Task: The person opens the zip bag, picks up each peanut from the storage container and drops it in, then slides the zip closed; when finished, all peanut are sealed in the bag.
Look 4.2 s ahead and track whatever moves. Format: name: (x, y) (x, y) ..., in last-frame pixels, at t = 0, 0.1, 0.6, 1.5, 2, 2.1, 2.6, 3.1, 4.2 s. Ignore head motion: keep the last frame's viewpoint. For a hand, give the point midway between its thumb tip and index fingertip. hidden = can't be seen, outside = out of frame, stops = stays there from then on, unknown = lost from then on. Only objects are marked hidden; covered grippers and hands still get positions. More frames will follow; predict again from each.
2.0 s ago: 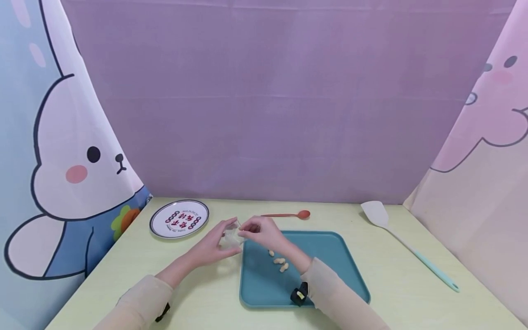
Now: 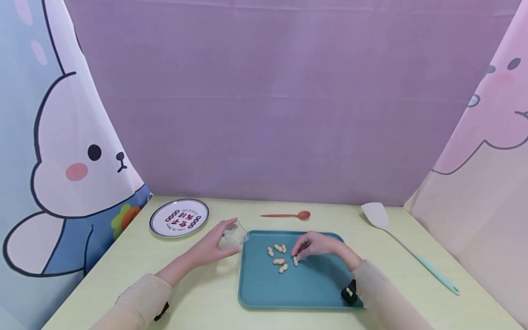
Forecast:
peanut in shell: (295, 261) (296, 261) (295, 258) (295, 250) (284, 233) (281, 229) (250, 225) (238, 229) hidden
right hand: (293, 258) (293, 259) (295, 257) (295, 252) (283, 235) (278, 231) (251, 226) (238, 229) (273, 236)

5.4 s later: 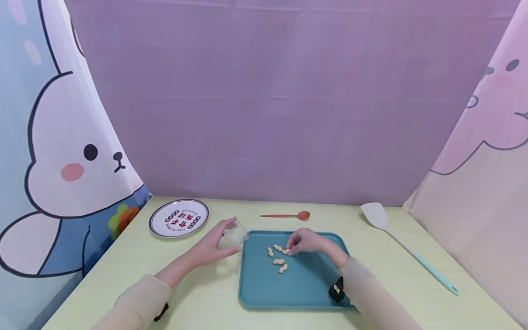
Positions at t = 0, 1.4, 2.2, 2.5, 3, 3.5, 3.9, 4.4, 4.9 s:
peanut in shell: (286, 251) (249, 226) hidden hidden hidden hidden hidden hidden hidden
right hand: (286, 252) (250, 227) (242, 231) (251, 231) (269, 237) (276, 243) (277, 250) stops

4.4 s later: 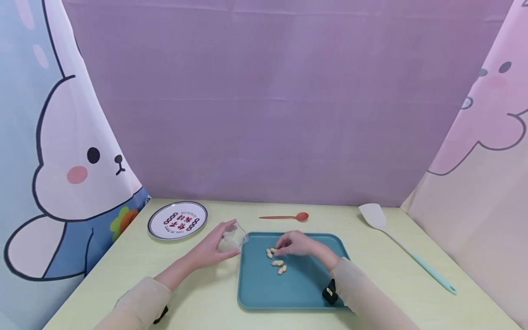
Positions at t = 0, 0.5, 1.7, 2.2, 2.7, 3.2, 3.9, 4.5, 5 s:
peanut in shell: (275, 250) (277, 251) (256, 226) (238, 230) hidden hidden hidden hidden hidden
right hand: (274, 253) (277, 253) (256, 228) (238, 231) (242, 231) (259, 234) (268, 250) (268, 255) (270, 256)

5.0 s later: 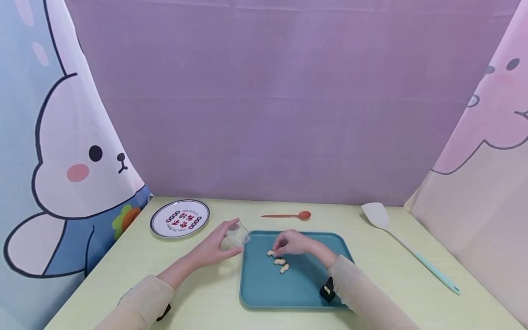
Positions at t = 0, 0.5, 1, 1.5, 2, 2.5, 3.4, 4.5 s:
peanut in shell: (271, 253) (271, 243) (256, 226) (241, 228) hidden hidden hidden hidden
right hand: (272, 255) (270, 245) (256, 228) (242, 230) (242, 232) (257, 234) (276, 253) (278, 256)

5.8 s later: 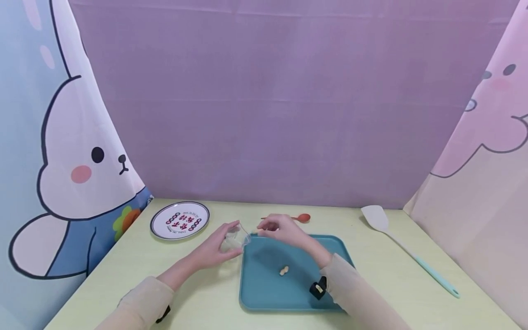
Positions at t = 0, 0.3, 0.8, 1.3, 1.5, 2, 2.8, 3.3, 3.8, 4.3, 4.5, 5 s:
peanut in shell: (257, 231) (244, 233) hidden hidden hidden hidden hidden hidden hidden hidden hidden hidden
peanut in shell: (284, 270) (284, 270) (284, 270) (284, 270) (284, 270) (284, 270) (283, 270) (285, 269) (287, 265) (277, 246) (267, 238) (244, 233)
right hand: (256, 233) (244, 234) (240, 236) (252, 236) (259, 238) (278, 252) (283, 272) (285, 272) (287, 269) (276, 249) (266, 241) (243, 235)

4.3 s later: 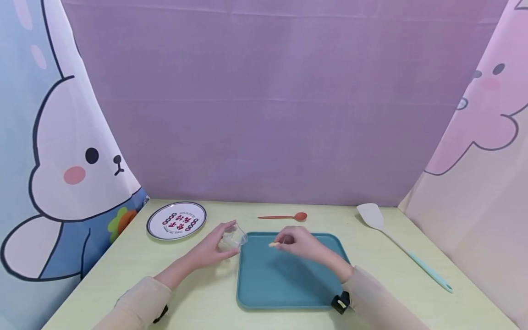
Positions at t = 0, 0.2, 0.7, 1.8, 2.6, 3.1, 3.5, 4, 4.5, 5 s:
clear plastic zip bag: (231, 239) (231, 239) (230, 240) (229, 239) (223, 245) (236, 232) (268, 230) (274, 239) stops
peanut in shell: (274, 245) (265, 237) (241, 232) hidden hidden hidden hidden hidden hidden hidden
right hand: (273, 248) (263, 240) (240, 235) (241, 241) (234, 241) (249, 210) (276, 207) (276, 216) (270, 222) (271, 224)

